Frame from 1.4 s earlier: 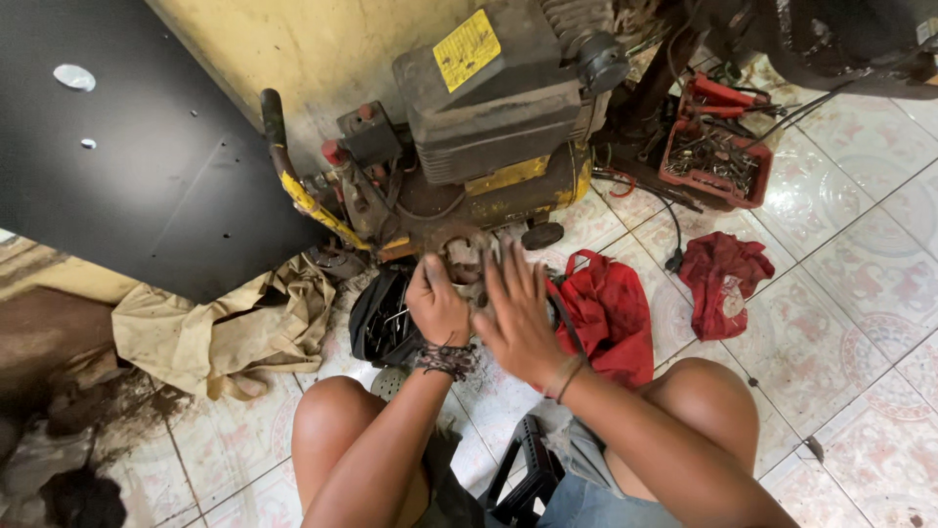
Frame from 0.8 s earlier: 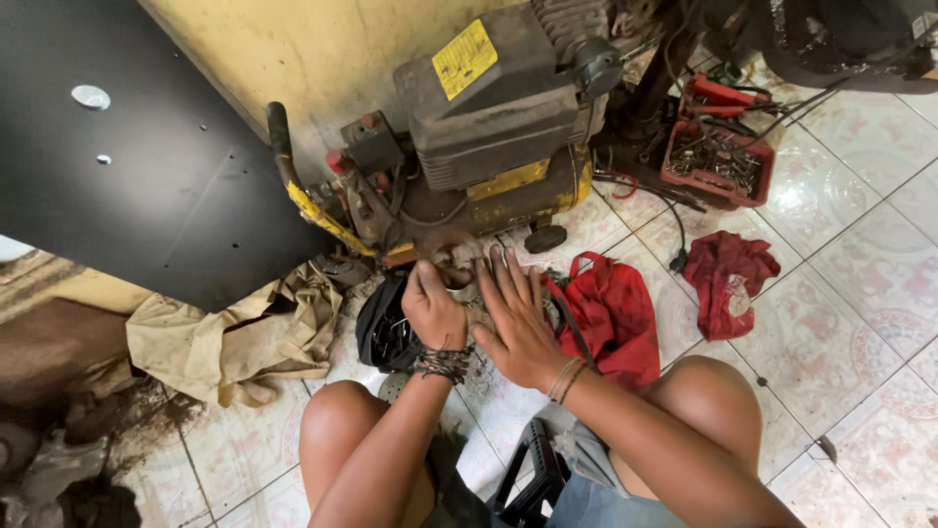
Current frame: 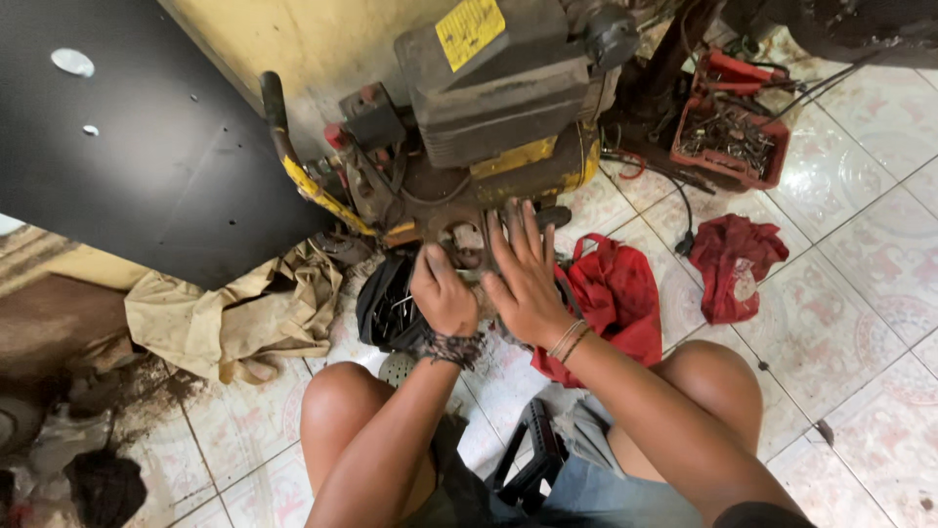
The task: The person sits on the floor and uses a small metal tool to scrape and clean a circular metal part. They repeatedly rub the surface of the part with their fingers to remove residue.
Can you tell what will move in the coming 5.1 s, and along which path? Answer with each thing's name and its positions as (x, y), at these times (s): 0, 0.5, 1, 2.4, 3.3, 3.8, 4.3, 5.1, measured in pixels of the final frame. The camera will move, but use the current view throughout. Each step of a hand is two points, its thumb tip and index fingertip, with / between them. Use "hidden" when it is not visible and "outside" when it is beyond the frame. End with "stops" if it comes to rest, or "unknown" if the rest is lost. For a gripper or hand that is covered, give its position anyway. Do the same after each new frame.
circular metal part: (460, 242) (449, 237) (452, 237) (454, 240) (455, 245) (477, 251) stops
left hand: (419, 250)/(456, 261) (416, 247)/(449, 258) (417, 250)/(453, 261) (416, 245)/(451, 261) (415, 242)/(452, 263) (444, 245)/(468, 269) (437, 241)/(464, 263) (448, 244)/(470, 258)
right hand: (482, 270)/(489, 215) (470, 292)/(477, 234) (477, 285)/(485, 232) (470, 295)/(477, 239) (472, 303)/(478, 244) (487, 265)/(500, 211) (479, 291)/(486, 229) (485, 271)/(498, 213)

